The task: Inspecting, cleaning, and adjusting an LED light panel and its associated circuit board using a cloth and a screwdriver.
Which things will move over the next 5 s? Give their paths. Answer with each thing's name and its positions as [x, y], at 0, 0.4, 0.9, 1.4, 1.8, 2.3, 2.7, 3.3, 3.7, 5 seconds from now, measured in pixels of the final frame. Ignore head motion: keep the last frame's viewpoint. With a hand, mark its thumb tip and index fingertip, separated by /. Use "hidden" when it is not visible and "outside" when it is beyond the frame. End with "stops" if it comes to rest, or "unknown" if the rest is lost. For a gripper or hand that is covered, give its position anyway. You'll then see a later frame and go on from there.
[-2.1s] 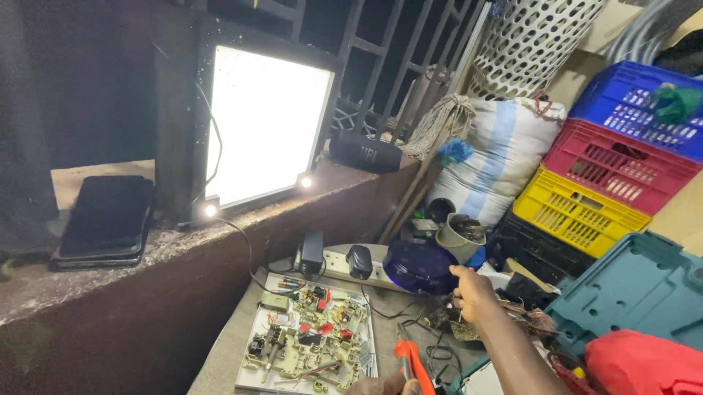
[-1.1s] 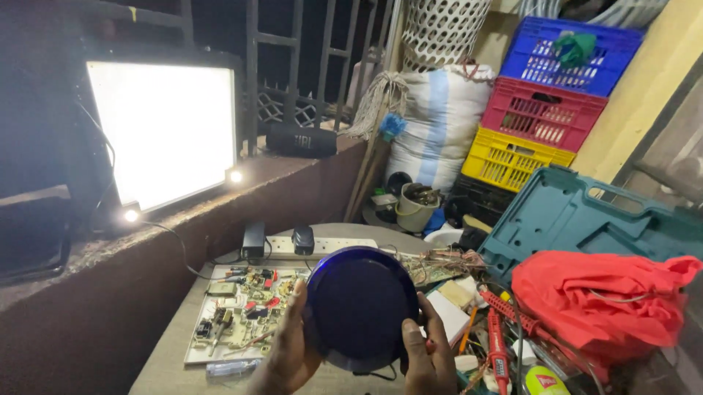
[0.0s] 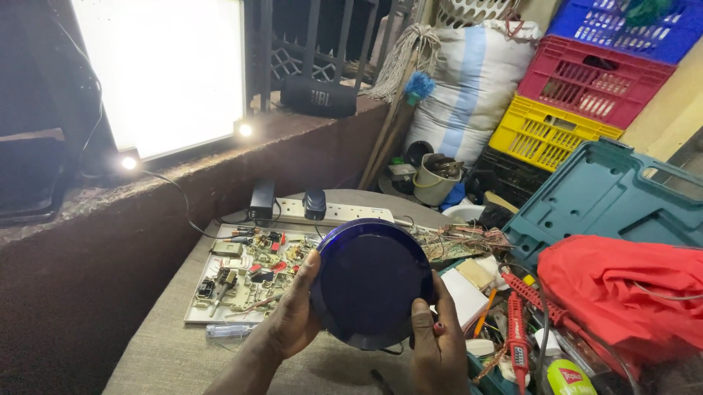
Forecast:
left hand: [310, 253]/[364, 250] [314, 253]/[355, 250] [304, 252]/[355, 245] [302, 250]/[353, 245] [302, 250]/[354, 244] [303, 250]/[353, 245] [297, 250]/[348, 243] stops

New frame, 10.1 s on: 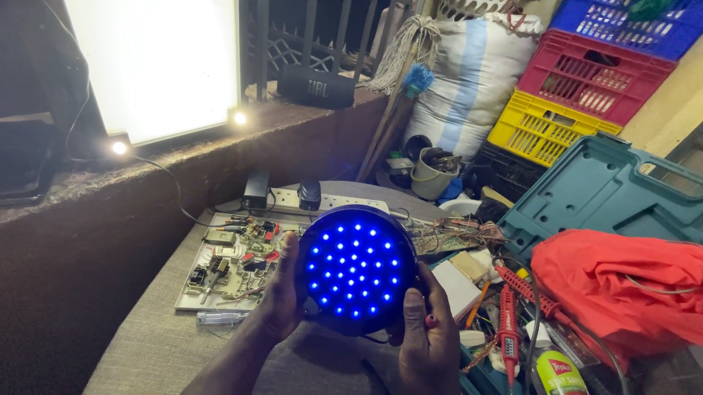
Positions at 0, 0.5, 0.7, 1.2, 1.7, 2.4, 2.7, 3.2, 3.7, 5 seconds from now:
left hand: [286, 235]/[341, 235] [288, 236]/[336, 235] [288, 235]/[337, 234] [289, 238]/[337, 235] [290, 237]/[340, 237] [304, 238]/[353, 258] [303, 238]/[352, 254] [304, 237]/[352, 252] [303, 236]/[350, 252] [304, 236]/[344, 237]
right hand: [412, 292]/[420, 263] [413, 291]/[419, 262] [413, 292]/[418, 263] [413, 293]/[417, 264] [414, 291]/[416, 266] [427, 286]/[421, 273] [423, 284]/[419, 279] [420, 285]/[416, 279] [418, 286]/[416, 280] [409, 292]/[407, 279]

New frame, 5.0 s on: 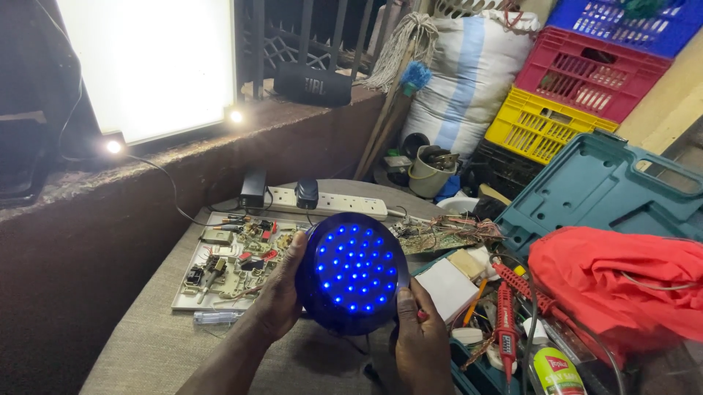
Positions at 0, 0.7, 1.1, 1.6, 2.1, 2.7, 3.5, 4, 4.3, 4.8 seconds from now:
round blue LED light: [353, 273] [363, 266] [362, 264] [360, 259] [352, 256] [338, 260] stops
small red-handled screwdriver: [422, 315] [432, 312] [431, 314] [431, 314] [422, 321] [408, 331] stops
left hand: [300, 234]/[341, 235] [309, 238]/[340, 243] [306, 239]/[331, 227] [298, 236]/[323, 221] [293, 231]/[329, 225] [268, 229]/[316, 220] stops
right hand: [405, 289]/[404, 277] [416, 287]/[417, 267] [410, 284]/[424, 263] [400, 288]/[417, 265] [387, 294]/[413, 258] [363, 307]/[387, 265] [363, 311]/[381, 270] stops

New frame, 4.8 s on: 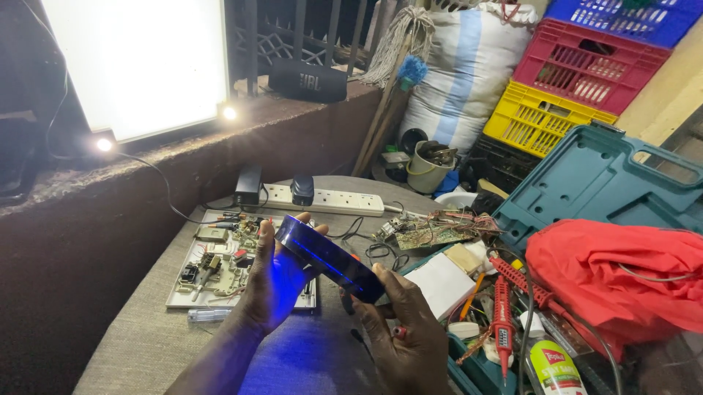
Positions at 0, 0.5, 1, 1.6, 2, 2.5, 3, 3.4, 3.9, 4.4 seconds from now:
small red-handled screwdriver: [401, 331] [399, 331] [389, 340] stops
right hand: [359, 306]/[378, 266] [358, 308]/[378, 267] [344, 317]/[360, 277] stops

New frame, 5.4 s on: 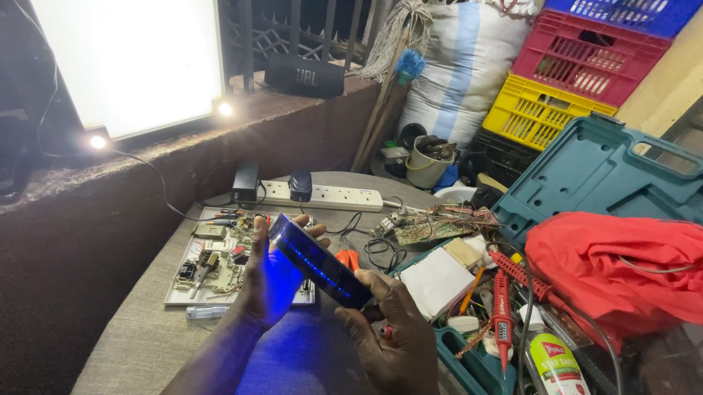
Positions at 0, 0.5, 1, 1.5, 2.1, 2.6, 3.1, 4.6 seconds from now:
round blue LED light: [321, 261] [320, 262] [318, 263] [323, 261] [332, 257] stops
left hand: [254, 224]/[311, 218] [253, 222]/[310, 217] [254, 222]/[310, 218] [257, 223]/[311, 219] [267, 224]/[319, 217] [275, 227]/[322, 220] [276, 226]/[322, 218] [291, 230]/[326, 221]
right hand: [341, 313]/[358, 271] [339, 312]/[355, 272] [340, 312]/[356, 271] [345, 310]/[361, 269] [354, 304]/[374, 263] [357, 301]/[375, 263] [353, 303]/[375, 264] [349, 304]/[370, 266]

